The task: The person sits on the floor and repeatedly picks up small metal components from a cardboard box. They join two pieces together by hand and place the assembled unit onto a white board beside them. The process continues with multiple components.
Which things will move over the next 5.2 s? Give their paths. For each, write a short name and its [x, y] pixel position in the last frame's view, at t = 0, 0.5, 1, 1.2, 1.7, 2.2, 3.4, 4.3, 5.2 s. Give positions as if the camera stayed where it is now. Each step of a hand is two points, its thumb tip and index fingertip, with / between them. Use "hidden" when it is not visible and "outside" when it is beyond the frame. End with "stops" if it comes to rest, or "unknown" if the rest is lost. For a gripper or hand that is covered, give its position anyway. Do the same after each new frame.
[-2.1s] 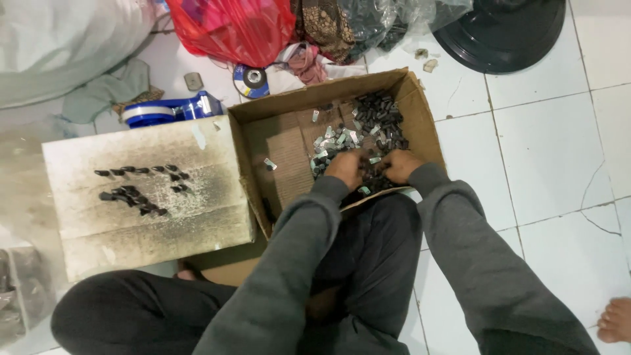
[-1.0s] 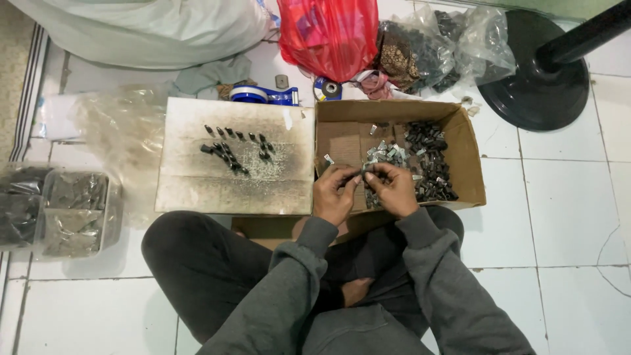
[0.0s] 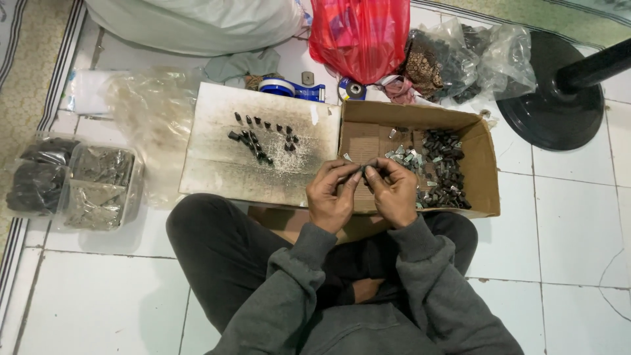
small black component: [363, 171] [350, 171] [307, 169] [297, 164] [295, 158] stops
small black component: hidden hidden hidden hidden hidden hidden [437, 177] [402, 150] [350, 168]
left hand: [356, 172]/[356, 164] [342, 172]/[342, 164] [306, 174]/[304, 167] [296, 182]/[297, 176] [292, 182]/[295, 178] [348, 187]/[346, 183] [426, 186]/[425, 180] [391, 162]/[385, 154] [347, 166]/[346, 159]
right hand: [369, 167]/[366, 165] [355, 169]/[353, 166] [313, 166]/[313, 162] [306, 164]/[304, 157] [309, 168]/[306, 166] [366, 180]/[367, 172] [426, 182]/[428, 177] [401, 153]/[404, 147] [359, 168]/[356, 163]

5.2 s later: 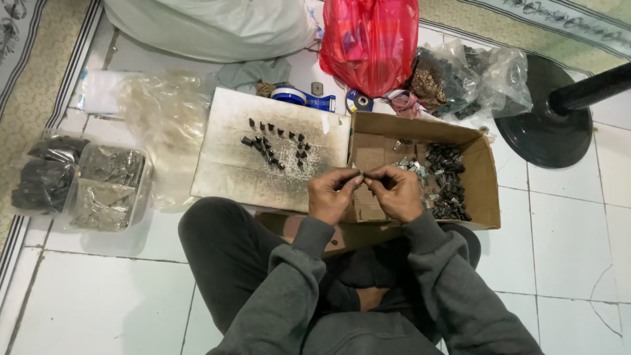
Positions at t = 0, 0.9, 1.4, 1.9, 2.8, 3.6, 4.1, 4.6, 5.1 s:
small black component: [363, 177] [318, 174] [316, 172] [308, 168] stops
small black component: hidden hidden hidden hidden hidden [468, 179] [470, 181] [398, 163] [344, 176]
left hand: [359, 175]/[358, 168] [317, 185]/[309, 174] [313, 192]/[314, 197] [364, 195]/[365, 192] [420, 192]/[420, 188] [442, 202]/[440, 203] [432, 195]/[433, 190] [387, 173]/[382, 162] [340, 181]/[336, 171]
right hand: [369, 177]/[366, 172] [324, 177]/[326, 170] [325, 177]/[328, 174] [396, 174]/[399, 169] [435, 198]/[434, 192] [465, 178]/[471, 176] [467, 182]/[473, 178] [398, 164]/[403, 159] [346, 174]/[350, 166]

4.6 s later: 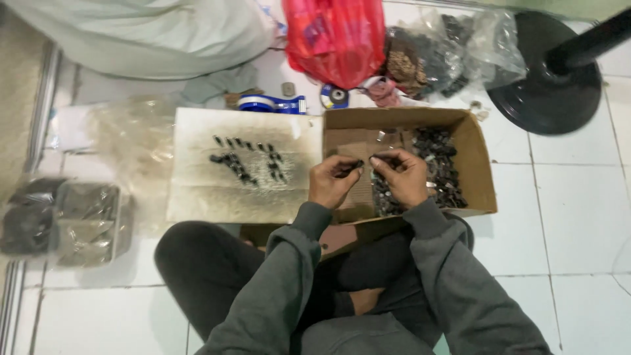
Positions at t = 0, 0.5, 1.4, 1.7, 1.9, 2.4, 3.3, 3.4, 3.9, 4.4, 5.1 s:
small black component: [373, 158] [308, 185] [310, 195] [308, 191] [310, 191] [313, 193] [301, 197] [298, 195] [288, 185] [285, 185] [278, 180]
left hand: [362, 170]/[356, 159] [308, 188]/[302, 179] [308, 196]/[307, 187] [305, 190]/[304, 182] [308, 193]/[306, 184] [312, 196]/[309, 187] [299, 200]/[295, 191] [294, 200]/[286, 190] [285, 192]/[278, 192] [282, 191]/[275, 192] [360, 192]/[359, 188]
right hand: [372, 160]/[378, 154] [314, 180]/[318, 170] [318, 196]/[314, 188] [319, 192]/[316, 181] [319, 190]/[318, 180] [318, 191]/[319, 180] [308, 195]/[310, 190] [303, 193]/[305, 187] [298, 187]/[302, 182] [294, 187]/[296, 184] [389, 171]/[393, 165]

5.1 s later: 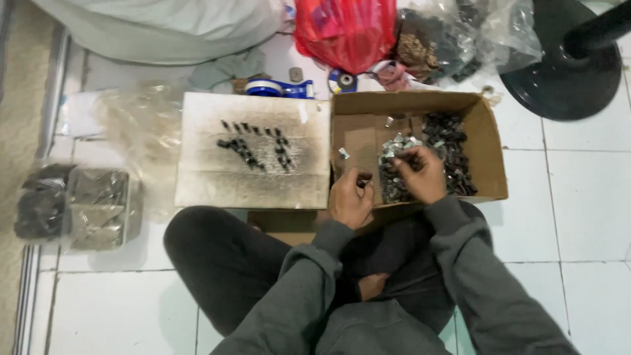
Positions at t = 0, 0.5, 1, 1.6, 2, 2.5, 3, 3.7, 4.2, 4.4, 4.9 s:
small black component: hidden hidden hidden hidden hidden hidden [417, 164] [383, 148] [342, 159] [336, 163] [337, 168]
left hand: [368, 181]/[367, 176] [383, 168]/[380, 164] [406, 163]/[400, 156] [424, 135]/[418, 122] [402, 149]/[402, 139] [389, 154]/[384, 154] [368, 155]/[371, 169] [356, 152]/[363, 166] [332, 162]/[332, 157] [332, 164]/[330, 159] [333, 168]/[329, 161]
right hand: [398, 159]/[402, 153] [385, 158]/[384, 154] [411, 176]/[412, 172] [429, 185]/[427, 183] [431, 162]/[430, 156] [414, 176]/[421, 169] [416, 171]/[416, 164] [387, 147]/[382, 140] [342, 162]/[348, 146] [337, 167]/[341, 156] [344, 167]/[346, 159]

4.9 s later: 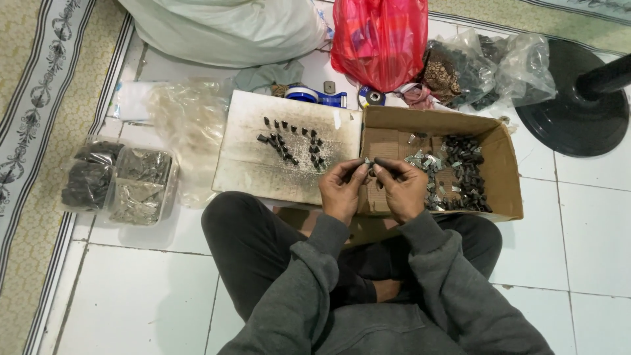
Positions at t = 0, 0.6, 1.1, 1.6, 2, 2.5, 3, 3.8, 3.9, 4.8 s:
small black component: [371, 165] [370, 173] [367, 168] [361, 174] [317, 179] [293, 176] [288, 171] stops
left hand: [367, 165]/[362, 159] [367, 171]/[364, 166] [363, 167]/[360, 162] [355, 173]/[350, 166] [311, 187]/[300, 178] [291, 184]/[283, 180] [348, 190]/[342, 184] [401, 182]/[399, 175] [403, 188]/[402, 180] [415, 194]/[418, 187]
right hand: [375, 166]/[378, 159] [374, 180]/[377, 158] [372, 176]/[370, 161] [366, 177]/[366, 173] [322, 182]/[324, 175] [304, 182]/[304, 171] [355, 192]/[356, 181] [437, 184]/[442, 181] [439, 183]/[443, 180] [441, 194]/[441, 191]

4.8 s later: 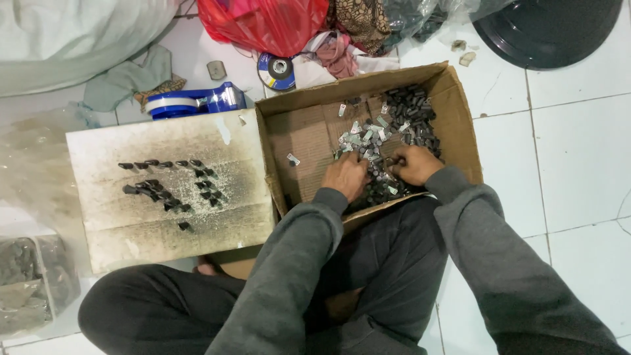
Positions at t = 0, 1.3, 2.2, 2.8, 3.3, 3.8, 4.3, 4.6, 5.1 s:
small black component: [392, 162] [311, 185] [200, 231] [200, 223] stops
small black component: hidden hidden hidden hidden hidden hidden [371, 154] [351, 152] [311, 182]
left hand: [361, 176]/[363, 167] [304, 192]/[302, 183] [202, 239]/[204, 247] [210, 234]/[211, 248] [274, 234]/[273, 232] [335, 186]/[331, 179] [351, 173]/[346, 166] [350, 161]/[343, 152] [307, 188]/[307, 178]
right hand: [390, 169]/[391, 162] [320, 178]/[320, 174] [218, 225]/[208, 202] [223, 224]/[215, 201] [322, 190]/[321, 180] [388, 161]/[386, 149] [367, 159]/[371, 150] [353, 149]/[354, 147] [313, 182]/[317, 178]

